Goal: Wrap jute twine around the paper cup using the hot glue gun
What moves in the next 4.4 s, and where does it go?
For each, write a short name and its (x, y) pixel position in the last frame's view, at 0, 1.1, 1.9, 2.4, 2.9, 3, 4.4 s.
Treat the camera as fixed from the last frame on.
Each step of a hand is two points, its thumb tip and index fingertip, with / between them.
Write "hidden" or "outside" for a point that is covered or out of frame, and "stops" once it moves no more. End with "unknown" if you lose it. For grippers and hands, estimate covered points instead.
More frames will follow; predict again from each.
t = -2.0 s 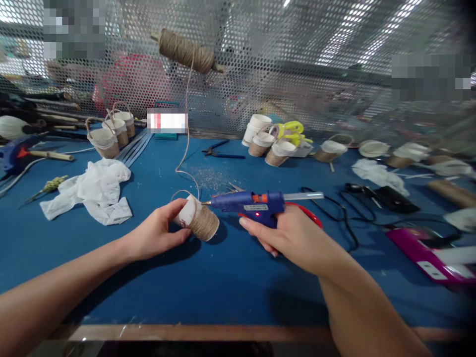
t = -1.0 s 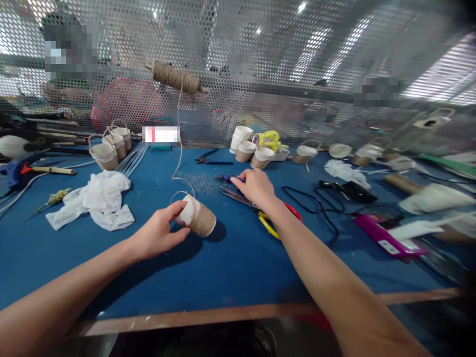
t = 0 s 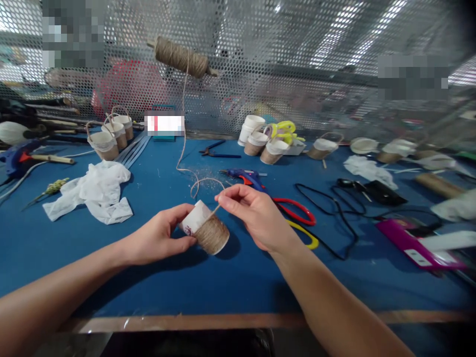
left hand: (196, 240)/(207, 225) (198, 237)/(208, 221) (200, 239)/(202, 238) (208, 242)/(204, 235) (206, 245)/(204, 239) (205, 246)/(204, 239) (200, 234)/(202, 235)
right hand: (216, 198)/(219, 199) (210, 201)/(212, 209) (212, 202)/(214, 210) (206, 217)/(207, 222) (206, 213)/(206, 216) (206, 213)/(206, 217) (197, 224)/(200, 226)

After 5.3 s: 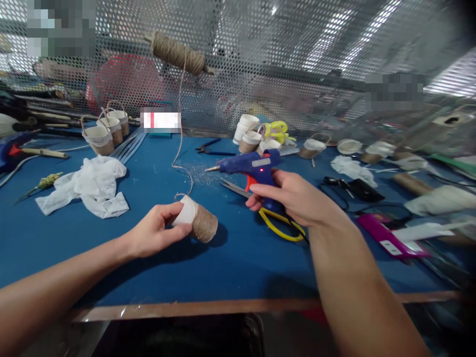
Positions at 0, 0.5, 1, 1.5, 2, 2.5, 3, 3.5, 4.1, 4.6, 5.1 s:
blue hot glue gun: (251, 169) (248, 192) (244, 205) (246, 209) (247, 211) (249, 207) (247, 214) (251, 204) (250, 200) (249, 198) (251, 202)
left hand: (194, 228)/(196, 225) (192, 218)/(197, 214) (192, 217)/(197, 217) (192, 216)/(197, 213) (192, 217)/(196, 213) (192, 217)/(196, 214) (193, 217)/(196, 214) (190, 219)/(195, 214) (189, 220)/(195, 216) (187, 220)/(191, 217) (187, 220)/(191, 218)
right hand: (246, 185)/(247, 186) (239, 210)/(245, 221) (234, 221)/(243, 233) (236, 225)/(254, 240) (238, 224)/(258, 240) (238, 225)/(259, 240) (238, 229)/(263, 246) (239, 220)/(258, 234) (239, 217)/(253, 232) (238, 217)/(254, 231) (239, 220)/(253, 237)

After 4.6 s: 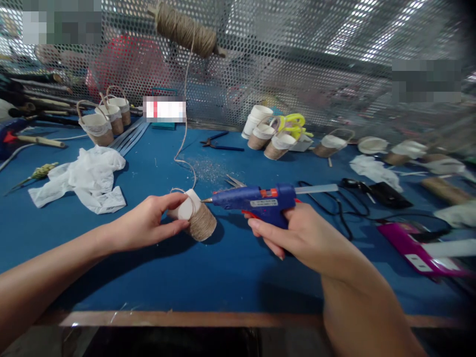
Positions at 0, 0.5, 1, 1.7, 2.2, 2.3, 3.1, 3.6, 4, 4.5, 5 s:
blue hot glue gun: (260, 202) (262, 206) (258, 202) (259, 202) (260, 203) (260, 203) (257, 202) (259, 206) (257, 214) (255, 220) (258, 214)
right hand: (246, 221)/(262, 238) (246, 224)/(261, 244) (246, 218)/(257, 231) (245, 220)/(257, 235) (247, 222)/(261, 238) (246, 223)/(262, 239) (244, 219)/(261, 237) (245, 224)/(259, 241) (243, 230)/(258, 246) (244, 235)/(271, 261) (244, 229)/(260, 245)

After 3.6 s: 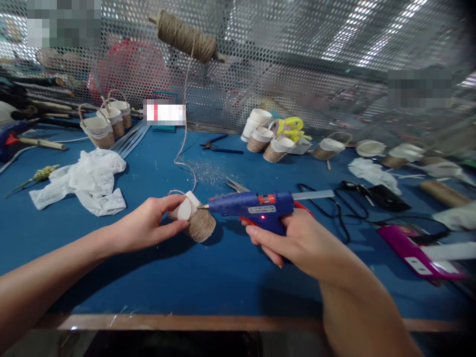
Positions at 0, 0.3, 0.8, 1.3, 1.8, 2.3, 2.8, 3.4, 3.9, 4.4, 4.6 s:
twine-wrapped paper cup: (197, 217) (197, 217) (196, 216) (197, 217) (196, 217) (196, 218) (195, 218) (198, 223) (201, 227) (205, 232) (207, 232)
blue hot glue gun: (257, 208) (256, 216) (255, 222) (258, 216) (255, 206) (248, 196) (251, 171) (247, 178) stops
jute twine strand: (181, 165) (181, 165) (181, 165) (181, 165) (181, 165) (181, 165) (181, 165) (180, 164) (187, 164) (204, 158) (195, 162)
right hand: (244, 226)/(259, 243) (242, 232)/(257, 248) (243, 237)/(270, 263) (243, 231)/(259, 247) (245, 222)/(257, 238) (241, 214)/(247, 228) (246, 171)/(245, 171) (191, 172)/(188, 198) (204, 191)/(207, 189) (218, 191)/(222, 194) (217, 191)/(222, 195)

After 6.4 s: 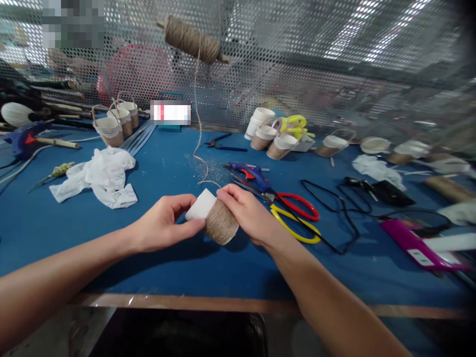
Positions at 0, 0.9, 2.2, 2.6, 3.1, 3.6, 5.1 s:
twine-wrapped paper cup: (213, 216) (211, 220) (206, 220) (207, 221) (207, 221) (208, 221) (203, 216)
left hand: (206, 221)/(203, 222) (205, 227)/(207, 225) (211, 229)/(209, 223) (211, 231)/(210, 224) (210, 232)/(208, 228) (209, 232)/(208, 228) (209, 220)/(203, 219)
right hand: (215, 190)/(218, 201) (212, 193)/(216, 205) (211, 200)/(213, 206) (213, 198)/(214, 206) (211, 199)/(213, 205) (213, 196)/(213, 202) (209, 204)/(212, 209)

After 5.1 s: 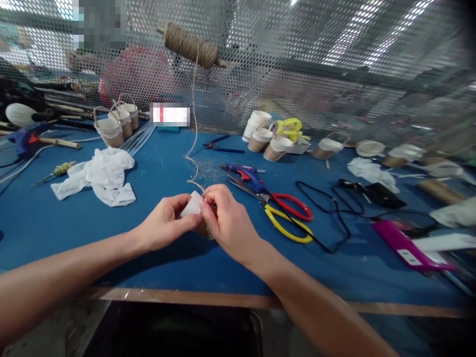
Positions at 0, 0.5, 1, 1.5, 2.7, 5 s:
blue hot glue gun: (246, 176) (246, 176) (246, 176) (246, 176) (265, 181) hidden
left hand: (203, 217)/(198, 217) (204, 222)/(198, 216) (202, 218)/(200, 216) (203, 218)/(204, 216) (198, 212)/(201, 211) (197, 213)/(204, 208)
right hand: (204, 203)/(206, 208) (206, 198)/(206, 201) (204, 203)/(205, 208) (225, 179)/(222, 184) (251, 199)/(250, 203) unknown

